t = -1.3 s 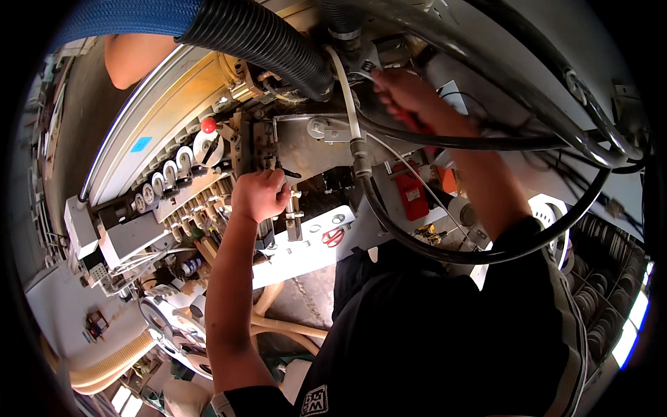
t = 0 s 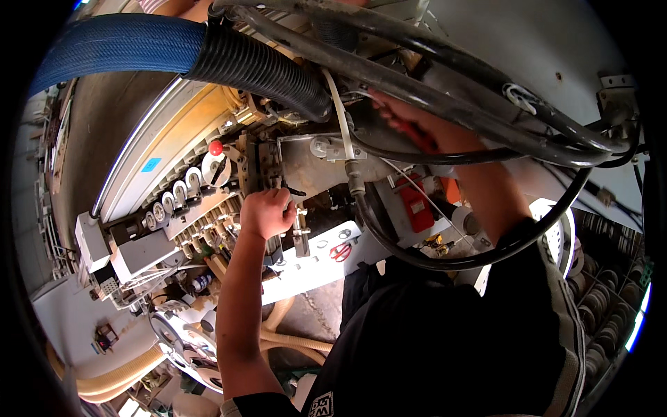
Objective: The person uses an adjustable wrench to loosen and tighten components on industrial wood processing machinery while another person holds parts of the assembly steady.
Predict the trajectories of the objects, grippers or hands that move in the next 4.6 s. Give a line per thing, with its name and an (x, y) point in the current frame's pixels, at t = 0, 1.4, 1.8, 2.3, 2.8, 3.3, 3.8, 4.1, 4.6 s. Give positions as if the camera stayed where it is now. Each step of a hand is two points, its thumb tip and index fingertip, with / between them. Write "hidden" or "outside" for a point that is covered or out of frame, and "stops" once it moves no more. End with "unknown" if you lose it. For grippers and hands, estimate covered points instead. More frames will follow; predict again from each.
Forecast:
red-handled adjustable wrench: (398, 119) (368, 142) (383, 166) (414, 109) (332, 156) (409, 146) (405, 127) (331, 155) (407, 123)
right hand: (376, 96)/(380, 111) (351, 100)/(348, 112) (364, 121)/(364, 138) (384, 89)/(391, 101) (335, 112)/(329, 119) (377, 101)/(383, 123) (368, 92)/(370, 107) (335, 108)/(332, 114) (382, 94)/(390, 113)

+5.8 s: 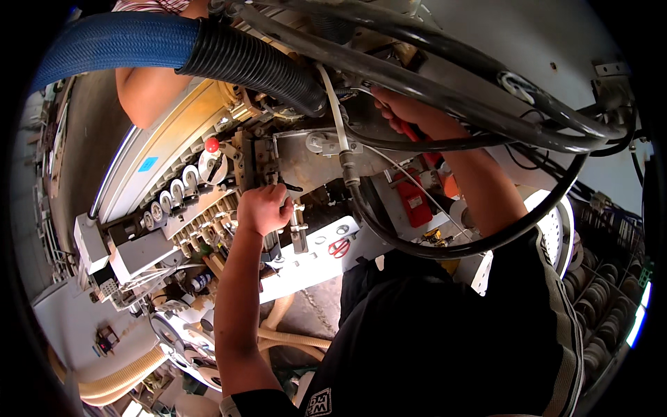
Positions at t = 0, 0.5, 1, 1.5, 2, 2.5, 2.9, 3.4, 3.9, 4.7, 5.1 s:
red-handled adjustable wrench: (402, 125) (358, 140) (396, 155) (410, 105) (356, 151) (405, 109) (410, 136) (401, 167) (414, 207) (394, 261) (354, 286)
left hand: (287, 198)/(279, 199) (287, 197)/(279, 198) (288, 198)/(280, 198) (287, 198)/(279, 200) (287, 198)/(280, 199) (287, 198)/(279, 200) (288, 198)/(280, 200) (288, 198)/(278, 197) (288, 196)/(278, 196) (394, 289)/(391, 272) (374, 294)/(369, 295)
right hand: (374, 88)/(382, 107) (348, 95)/(349, 109) (372, 116)/(376, 131) (375, 89)/(381, 100) (344, 106)/(340, 120) (370, 80)/(383, 98) (381, 107)/(390, 122) (389, 136)/(393, 153) (401, 191)/(404, 200) (389, 257)/(384, 254) (378, 245)/(355, 248)

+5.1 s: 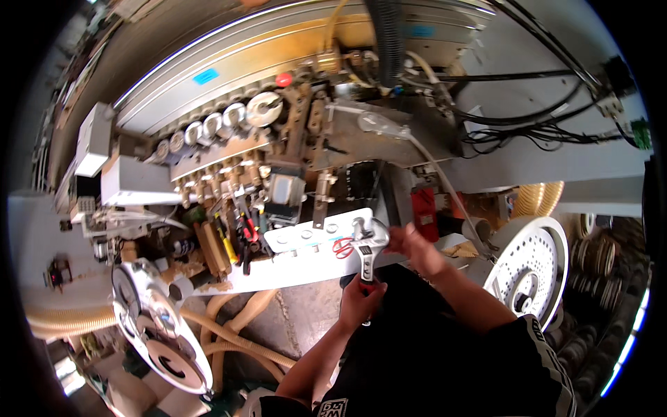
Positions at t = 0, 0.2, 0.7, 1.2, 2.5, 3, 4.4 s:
red-handled adjustable wrench: (367, 273) (370, 291) (329, 302) (309, 303) (286, 268) stops
left hand: (384, 288)/(377, 289) (376, 305)/(368, 304) (340, 304)/(336, 305) (317, 301)/(314, 302) (268, 268)/(273, 270) (238, 234)/(235, 230) (238, 234)/(235, 228)
right hand: (409, 222)/(379, 230) (422, 168)/(385, 176) (443, 275)/(447, 270) (428, 267)/(430, 261) (395, 308)/(398, 304) (398, 312)/(399, 309) (397, 314)/(400, 310)

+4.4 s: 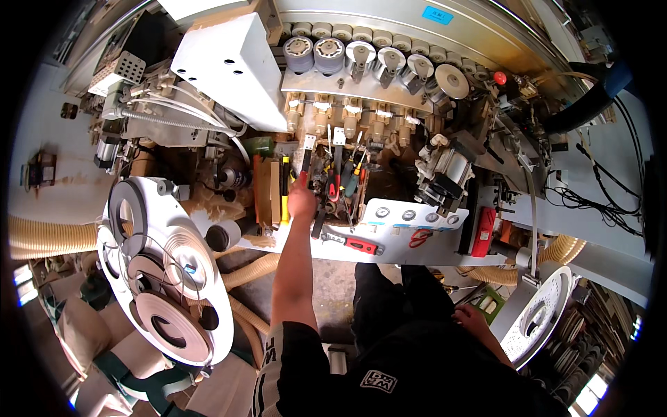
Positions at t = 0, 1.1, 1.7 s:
scraper with red and black handle: (306, 162) (298, 175) (330, 154)
left hand: (305, 188)/(301, 179) (297, 198)/(294, 198) (340, 167)/(334, 160)
right hand: (457, 313)/(455, 310) (453, 311)/(451, 308) (450, 326)/(449, 323)

